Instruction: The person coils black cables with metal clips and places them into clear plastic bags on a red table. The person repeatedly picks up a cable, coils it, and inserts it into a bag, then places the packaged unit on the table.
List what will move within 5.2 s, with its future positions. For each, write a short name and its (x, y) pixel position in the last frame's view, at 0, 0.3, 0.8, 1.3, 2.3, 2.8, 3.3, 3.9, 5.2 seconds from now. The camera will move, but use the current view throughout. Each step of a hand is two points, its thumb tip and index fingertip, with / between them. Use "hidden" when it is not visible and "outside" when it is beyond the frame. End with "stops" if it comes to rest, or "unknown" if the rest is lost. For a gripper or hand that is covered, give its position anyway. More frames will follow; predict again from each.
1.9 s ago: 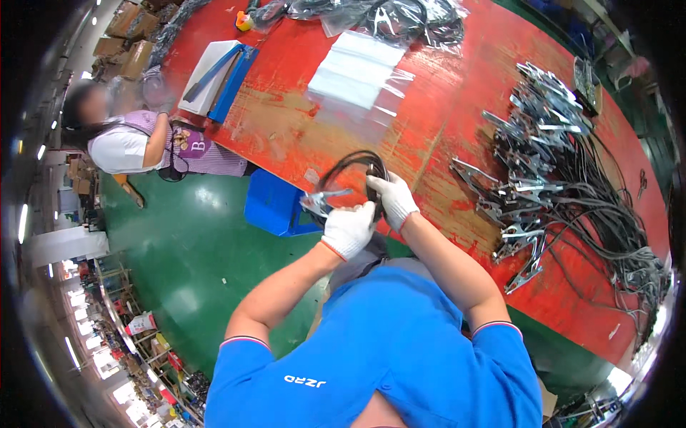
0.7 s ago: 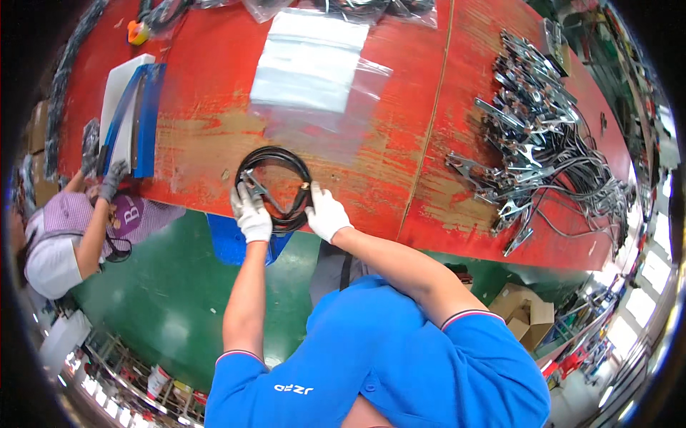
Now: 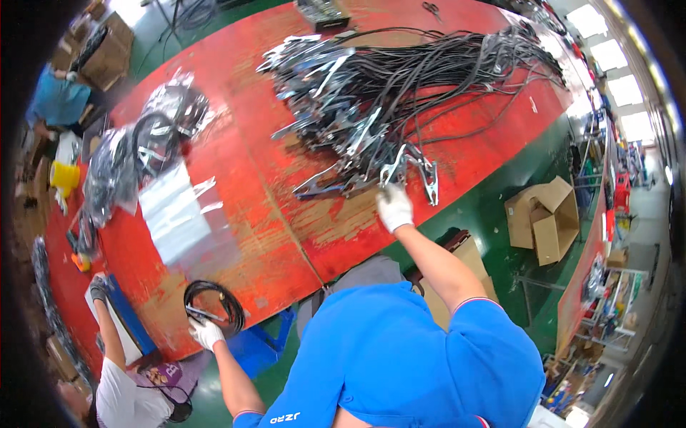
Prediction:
black cable with metal clamp: hidden hidden (372, 142) (417, 128) (249, 362) (266, 363) (331, 314) (350, 302) (319, 249)
left hand: (201, 318)/(189, 319) (264, 254)/(251, 244) (367, 125)/(363, 126) (422, 95)/(426, 101) (250, 415)/(258, 408) (219, 391)/(228, 382) (290, 306)/(302, 303) (290, 306)/(322, 299) (284, 243)/(293, 248)
right hand: (380, 195)/(383, 186) (414, 160)/(417, 154) (416, 176)/(410, 174) (441, 171)/(436, 169) (365, 238)/(369, 230) (360, 321)/(350, 317) (322, 309)/(315, 299) (301, 291)/(290, 282) (394, 278)/(392, 268)

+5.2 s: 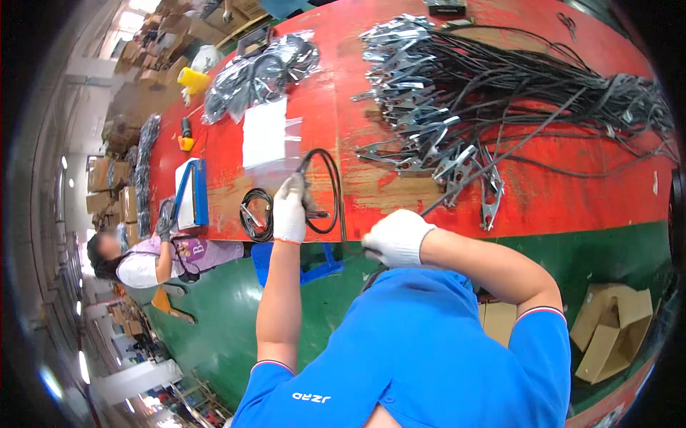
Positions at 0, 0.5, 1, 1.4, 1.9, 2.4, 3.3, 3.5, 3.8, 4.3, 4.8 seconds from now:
black cable with metal clamp: (319, 193) (343, 255) (252, 239) (327, 217) (285, 230) (329, 236) (325, 205) (333, 209) (325, 203) (325, 204) (323, 209)
left hand: (297, 175)/(308, 184) (328, 223)/(325, 240) (218, 232)/(232, 239) (307, 202)/(320, 217) (233, 232)/(249, 239) (301, 228)/(330, 236) (335, 240)/(332, 232) (306, 230)/(300, 228) (324, 214)/(309, 201) (336, 204)/(315, 188) (332, 218)/(309, 198)
right hand: (372, 256)/(380, 247) (440, 163)/(438, 155) (373, 263)/(374, 253) (328, 234)/(333, 223) (455, 171)/(452, 167) (331, 261)/(331, 251) (350, 198)/(354, 198) (352, 195)/(352, 199) (341, 197)/(355, 181) (345, 202)/(357, 184) (350, 209)/(358, 189)

